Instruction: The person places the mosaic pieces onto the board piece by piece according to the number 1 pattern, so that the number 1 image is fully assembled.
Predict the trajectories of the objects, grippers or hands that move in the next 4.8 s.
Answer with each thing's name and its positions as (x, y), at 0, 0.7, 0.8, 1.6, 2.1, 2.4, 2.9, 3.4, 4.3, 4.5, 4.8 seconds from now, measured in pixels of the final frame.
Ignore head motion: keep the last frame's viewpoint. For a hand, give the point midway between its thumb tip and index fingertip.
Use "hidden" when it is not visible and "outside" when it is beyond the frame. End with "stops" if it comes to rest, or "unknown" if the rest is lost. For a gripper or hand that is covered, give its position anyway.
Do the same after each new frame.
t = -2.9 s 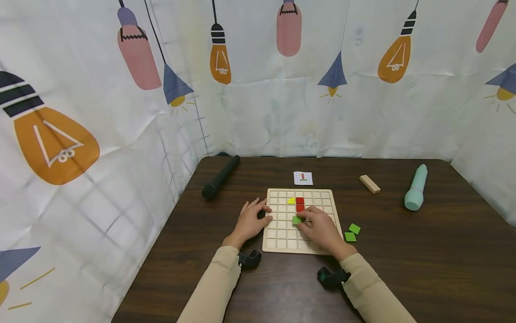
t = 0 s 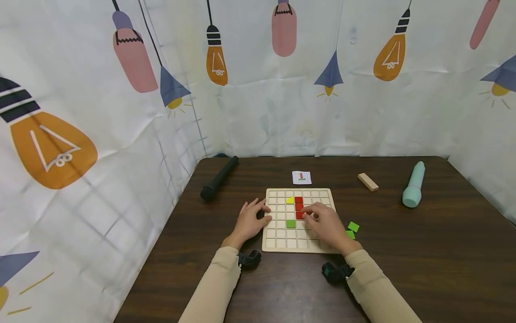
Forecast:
green square mosaic tile: (353, 227) (353, 227) (353, 227) (353, 227) (352, 226) (351, 219) (349, 217) (341, 213) (311, 216) (304, 220) (300, 223)
right hand: (295, 216) (327, 207) (329, 207) (346, 218) (347, 227) (347, 223) (345, 221) (336, 215) (304, 220) (297, 224) (293, 227)

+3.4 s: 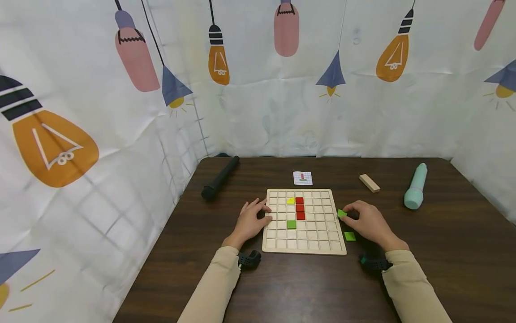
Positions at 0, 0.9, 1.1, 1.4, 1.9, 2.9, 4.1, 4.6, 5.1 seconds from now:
green square mosaic tile: (342, 214) (311, 217) (304, 221) (301, 223) stops
right hand: (337, 216) (305, 221) (297, 225) (293, 227) (293, 228) (295, 227) (301, 223) (315, 217) (329, 217)

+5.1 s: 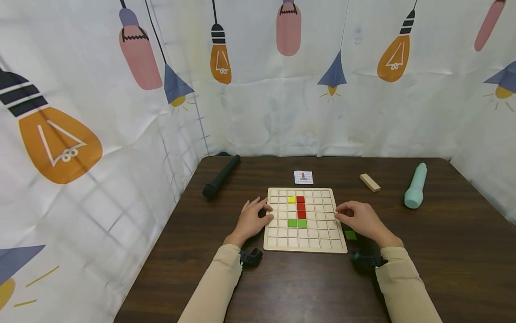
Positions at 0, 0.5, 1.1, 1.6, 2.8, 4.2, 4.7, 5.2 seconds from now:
green square mosaic tile: (351, 235) (350, 235) (350, 228) (350, 222) (338, 216) (314, 221) stops
right hand: (330, 216) (341, 230) (343, 230) (345, 226) (332, 218) (306, 224) stops

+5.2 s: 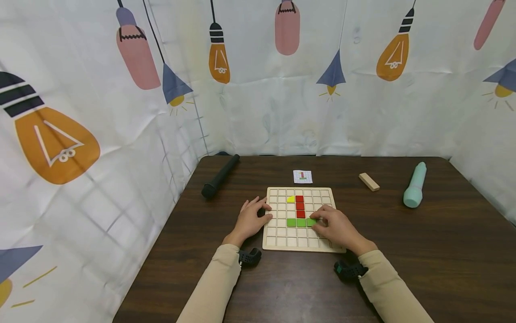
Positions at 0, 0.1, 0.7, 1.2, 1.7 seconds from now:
right hand: (304, 225) (303, 225) (304, 225) (311, 216) (318, 213)

